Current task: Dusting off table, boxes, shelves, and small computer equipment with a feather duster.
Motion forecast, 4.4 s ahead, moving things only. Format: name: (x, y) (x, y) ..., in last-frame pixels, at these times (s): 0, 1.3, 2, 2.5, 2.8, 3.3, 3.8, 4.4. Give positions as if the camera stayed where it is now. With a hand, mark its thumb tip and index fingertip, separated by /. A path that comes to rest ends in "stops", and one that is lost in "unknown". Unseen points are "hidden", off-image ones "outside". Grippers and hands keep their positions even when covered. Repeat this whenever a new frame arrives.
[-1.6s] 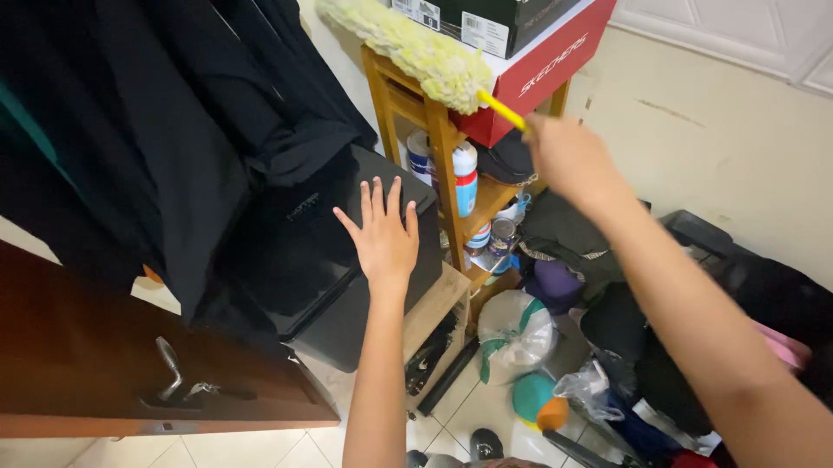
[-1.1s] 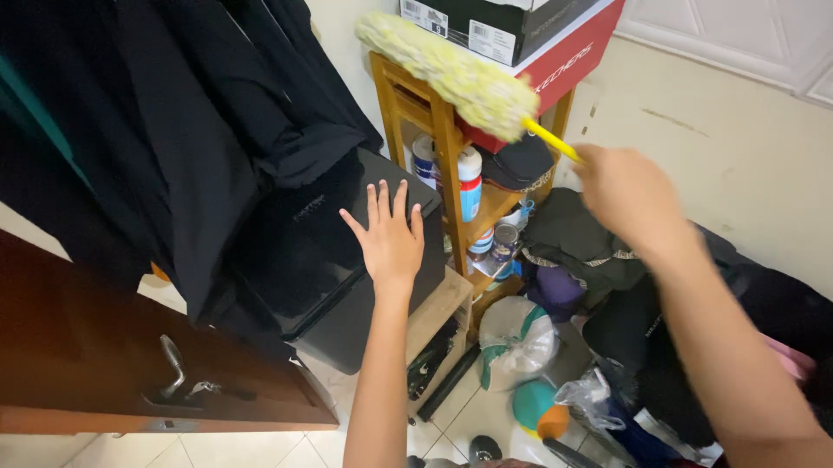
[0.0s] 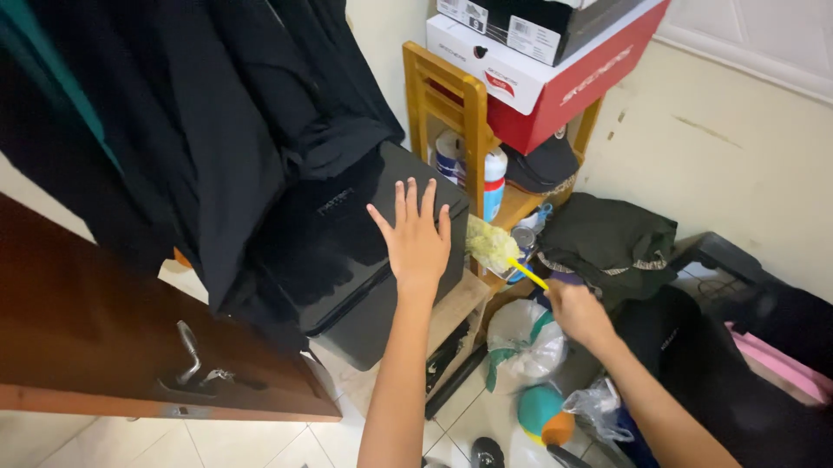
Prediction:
yellow feather duster: (492, 247) (502, 288) (503, 296) (497, 352) (468, 410) (447, 447) (518, 375) (486, 376)
left hand: (441, 206)/(428, 178) (443, 345)/(445, 315) (415, 393)/(407, 364) outside/(381, 449) outside outside outside (427, 411)/(441, 380)
right hand: (553, 290)/(549, 285) (554, 357)/(551, 341) (547, 377)/(542, 357) outside/(503, 452) outside outside outside/(479, 466) outside/(452, 463)

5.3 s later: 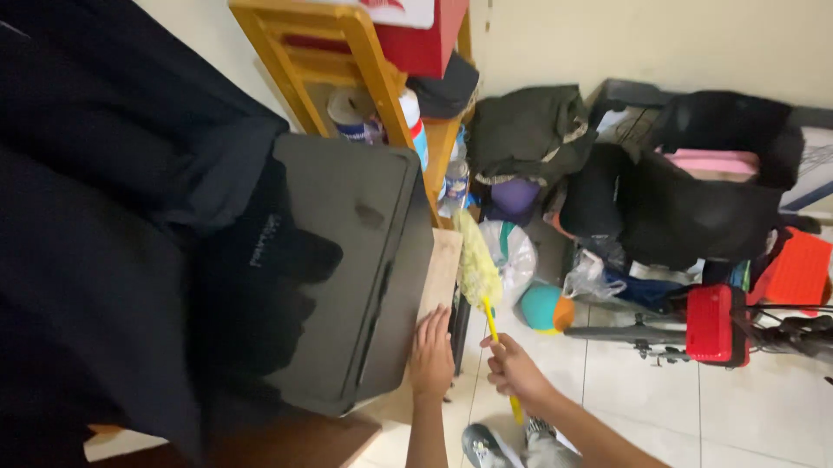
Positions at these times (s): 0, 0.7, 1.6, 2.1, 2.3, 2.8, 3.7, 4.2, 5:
yellow feather duster: (478, 273) (480, 276) (509, 32) (498, 46) (503, 98) (503, 92) (491, 59) (505, 24) outside
left hand: (448, 336)/(447, 308) (444, 337)/(444, 307) (471, 112)/(443, 73) (380, 31)/outside (372, 37)/outside (370, 50)/outside (372, 47)/outside (394, 20)/outside (427, 39)/outside
right hand: (492, 347)/(484, 350) (499, 371)/(488, 373) (518, 130)/(503, 137) (509, 137)/(496, 148) (502, 153)/(494, 164) (505, 148)/(497, 157) (486, 126)/(480, 130) (512, 96)/(502, 107) (472, 94)/(474, 100)

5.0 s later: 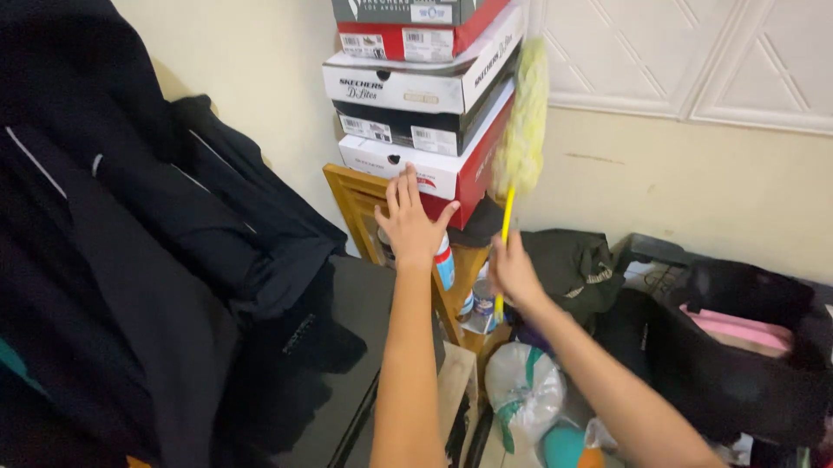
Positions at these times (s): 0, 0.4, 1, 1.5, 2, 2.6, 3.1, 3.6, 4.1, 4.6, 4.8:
yellow feather duster: (522, 146) (500, 207) (500, 211) (497, 192) (554, 91) (477, 82) (456, 59) (434, 66) (437, 146) (472, 158) (409, 161)
left hand: (461, 204)/(407, 164) (455, 204)/(405, 164) (450, 208)/(405, 167) (446, 203)/(402, 164) (443, 205)/(405, 168) (443, 208)/(406, 172) (440, 211)/(407, 170) (438, 213)/(404, 168) (437, 210)/(408, 181) (426, 209)/(413, 187) (423, 229)/(417, 206)
right hand: (494, 244)/(496, 247) (489, 319)/(498, 304) (489, 322)/(495, 308) (495, 322)/(493, 298) (552, 239)/(548, 233) (633, 152)/(600, 124) (593, 80)/(550, 67) (551, 109)/(520, 88) (550, 183)/(521, 163) (591, 196)/(559, 177) (522, 196)/(490, 174)

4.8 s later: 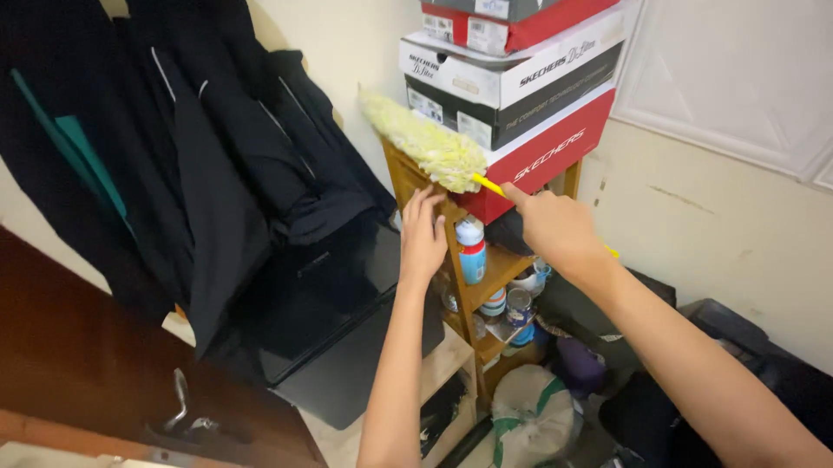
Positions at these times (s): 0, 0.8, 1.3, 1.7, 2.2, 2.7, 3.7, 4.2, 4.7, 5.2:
yellow feather duster: (440, 152) (477, 322) (467, 300) (451, 229) (464, 281) (478, 330) (462, 329) (481, 335) (448, 271) (469, 323)
left hand: (440, 218)/(441, 197) (427, 263)/(406, 240) (429, 270)/(409, 243) (427, 269)/(413, 243) (427, 270)/(413, 247) (430, 270)/(415, 247) (432, 272)/(412, 247) (430, 267)/(410, 243) (427, 271)/(403, 249) (425, 266)/(400, 248)
right hand: (535, 217)/(513, 187) (523, 357)/(524, 352) (521, 354)/(516, 338) (518, 313)/(514, 300) (521, 332)/(519, 324) (542, 399)/(536, 390) (516, 378)/(514, 373) (544, 391)/(540, 387) (552, 361)/(538, 351) (526, 371)/(520, 373)

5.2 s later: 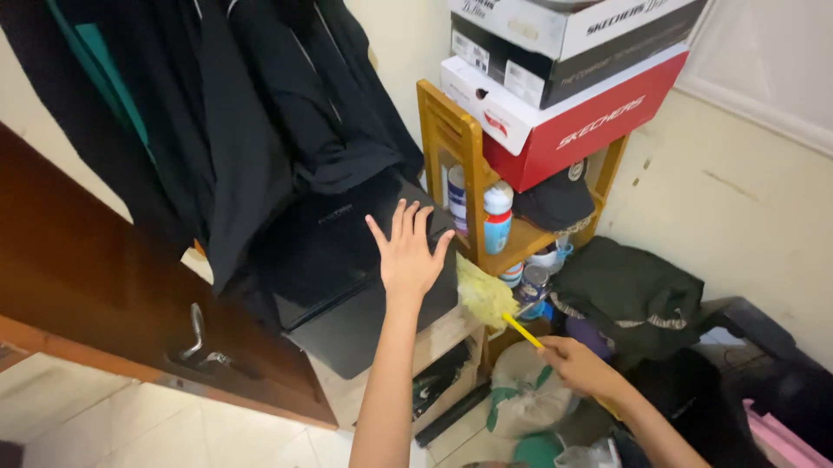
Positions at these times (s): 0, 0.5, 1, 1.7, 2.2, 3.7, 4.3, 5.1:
yellow feather duster: (487, 298) (483, 303) (486, 313) (479, 289) (475, 331) (360, 355) (397, 337) (306, 377)
left hand: (451, 233)/(426, 211) (448, 235)/(425, 214) (444, 231)/(424, 212) (437, 233)/(421, 212) (336, 298)/(328, 269) (327, 294)/(322, 266) (328, 300)/(313, 261) (249, 462)/(256, 435)
right hand: (541, 353)/(534, 355) (530, 351)/(527, 348) (528, 368)/(525, 363) (521, 383)/(517, 375) (488, 432)/(483, 423) outside/(436, 427) outside/(482, 396) outside/(467, 451)

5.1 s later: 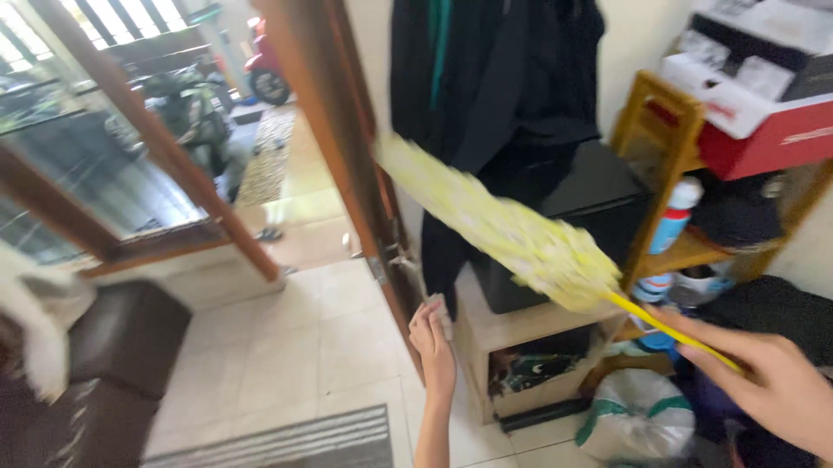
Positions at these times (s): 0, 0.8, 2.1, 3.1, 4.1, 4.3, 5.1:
yellow feather duster: (527, 243) (382, 243) (366, 249) (443, 335) (427, 287) (415, 292) (519, 366)
left hand: (434, 317)/(437, 304) (344, 337)/(345, 326) (356, 317)/(364, 309) (401, 342)/(405, 331) (377, 323)/(384, 314) (389, 330)/(394, 324) (412, 419)/(418, 411)
right hand: (685, 358)/(659, 317) (442, 312)/(433, 289) (391, 310)/(394, 299) (531, 416)/(525, 391) (444, 371)/(450, 353) (412, 390)/(419, 369) outside

